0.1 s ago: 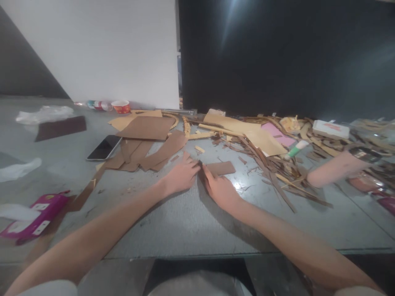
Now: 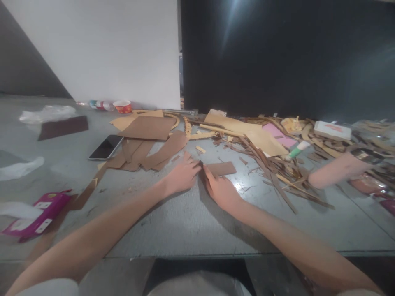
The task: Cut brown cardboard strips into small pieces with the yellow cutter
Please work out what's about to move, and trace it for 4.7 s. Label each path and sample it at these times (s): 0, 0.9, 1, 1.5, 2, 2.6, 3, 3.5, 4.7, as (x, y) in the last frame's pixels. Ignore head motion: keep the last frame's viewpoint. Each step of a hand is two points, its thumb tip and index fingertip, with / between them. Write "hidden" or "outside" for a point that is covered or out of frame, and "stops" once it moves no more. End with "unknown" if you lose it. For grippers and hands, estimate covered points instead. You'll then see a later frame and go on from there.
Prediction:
yellow cutter: (203, 170) (206, 172) (206, 172) (208, 174) (211, 174) (208, 174) stops
right hand: (208, 180)/(204, 165) (210, 183)/(206, 169) (210, 184)/(206, 169) (211, 190)/(207, 174) (215, 188)/(210, 172) (213, 188)/(208, 172) (213, 187)/(208, 172) (211, 187)/(207, 172) (209, 184)/(205, 168)

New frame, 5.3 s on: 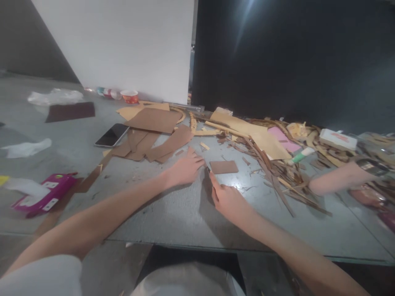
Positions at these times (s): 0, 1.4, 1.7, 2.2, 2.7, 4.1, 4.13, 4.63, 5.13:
yellow cutter: (210, 174) (239, 155) stops
short brown cardboard strip: (224, 167) (224, 167) (224, 167) (224, 167) (224, 167) (222, 169) (222, 169) (216, 167) (215, 167)
left hand: (197, 170)/(205, 167) (208, 169)/(204, 177) (204, 163)/(199, 171) (195, 154)/(193, 162) (180, 142)/(181, 150) (205, 178)/(217, 173) (204, 177)/(217, 173) (199, 169)/(209, 165) (200, 170)/(209, 165)
right hand: (214, 192)/(210, 173) (211, 169)/(212, 173) (212, 170)/(215, 175) (215, 173)/(217, 177) (243, 152)/(241, 154) (219, 171)/(214, 167) (218, 173)/(213, 170) (216, 175)/(211, 175) (216, 176)/(214, 177)

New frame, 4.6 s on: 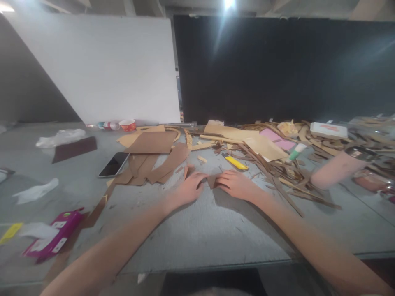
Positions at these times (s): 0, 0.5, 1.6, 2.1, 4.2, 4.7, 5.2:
left hand: (202, 183)/(211, 177) (202, 184)/(211, 178) (209, 183)/(207, 188) (210, 186)/(209, 190) (209, 188)/(214, 191) stops

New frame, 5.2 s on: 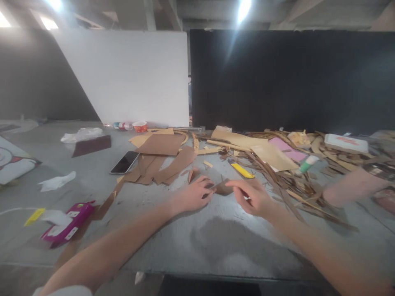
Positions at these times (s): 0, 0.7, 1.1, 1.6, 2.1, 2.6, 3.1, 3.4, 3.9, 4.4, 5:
left hand: (213, 194)/(216, 198) (208, 186)/(213, 189) (207, 193)/(213, 196) (207, 192)/(212, 196) (202, 192)/(211, 198) (198, 189)/(211, 190) (207, 201)/(217, 193) (208, 201)/(215, 196) (209, 200)/(215, 196) (206, 199)/(209, 197) (206, 200)/(206, 197)
right hand: (231, 192)/(224, 190) (223, 193)/(217, 192) (222, 192)/(216, 191) (221, 193)/(217, 193) (222, 193)/(217, 194) (222, 193)/(215, 190) (219, 193)/(217, 195) (221, 193)/(216, 190) (221, 199)/(216, 190) (224, 196)/(232, 203) (224, 196)/(231, 205)

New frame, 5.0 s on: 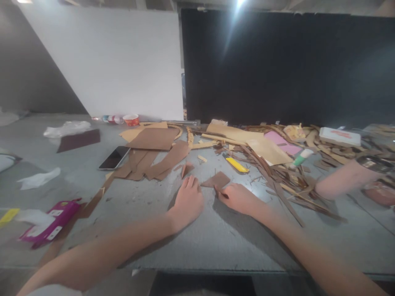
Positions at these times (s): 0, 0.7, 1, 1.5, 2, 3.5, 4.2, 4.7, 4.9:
yellow cutter: (236, 165) (236, 165) (232, 162) (234, 161) (219, 176) (212, 180) (214, 181) (214, 183) (215, 185)
short brown cardboard strip: (216, 181) (219, 182) (219, 181) (212, 176) (207, 176) (216, 175) stops
left hand: (199, 195)/(199, 193) (207, 196)/(213, 186) (211, 197)/(216, 186) (210, 197)/(211, 180) (209, 197)/(211, 182) (205, 189)/(210, 181) (207, 189)/(209, 178) (204, 185)/(209, 182) (204, 186)/(209, 183)
right hand: (217, 191)/(224, 200) (216, 193)/(215, 190) (231, 172)/(228, 168) (237, 166)/(236, 158) (223, 185)/(219, 173) (215, 194)/(212, 180) (217, 192)/(213, 177) (219, 192)/(213, 178) (221, 193)/(213, 178)

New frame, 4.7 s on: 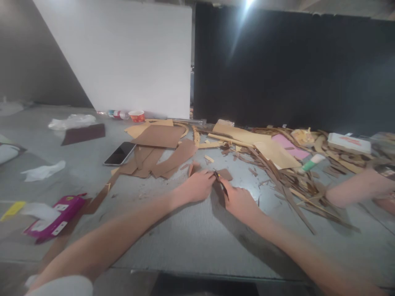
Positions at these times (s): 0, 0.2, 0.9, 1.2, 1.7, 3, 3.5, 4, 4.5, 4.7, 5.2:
yellow cutter: (222, 184) (222, 185) (227, 190) (230, 197) (244, 179) (238, 170) stops
short brown cardboard strip: (224, 175) (224, 175) (224, 175) (224, 175) (224, 175) (222, 185) (220, 186) (220, 183) (206, 165) stops
left hand: (211, 185)/(216, 182) (211, 186)/(215, 183) (212, 187)/(216, 183) (212, 187)/(213, 184) (211, 185)/(215, 184) (214, 190)/(214, 186) (211, 184)/(209, 186) (210, 176)/(209, 178) (201, 165)/(196, 171) stops
right hand: (227, 193)/(220, 179) (229, 195)/(220, 179) (234, 203)/(223, 184) (238, 210)/(226, 189) (247, 184)/(238, 170) (220, 187)/(220, 179) (223, 186)/(222, 185) (220, 182)/(217, 179) (216, 192)/(211, 184) (219, 190)/(215, 184) (221, 190)/(219, 189)

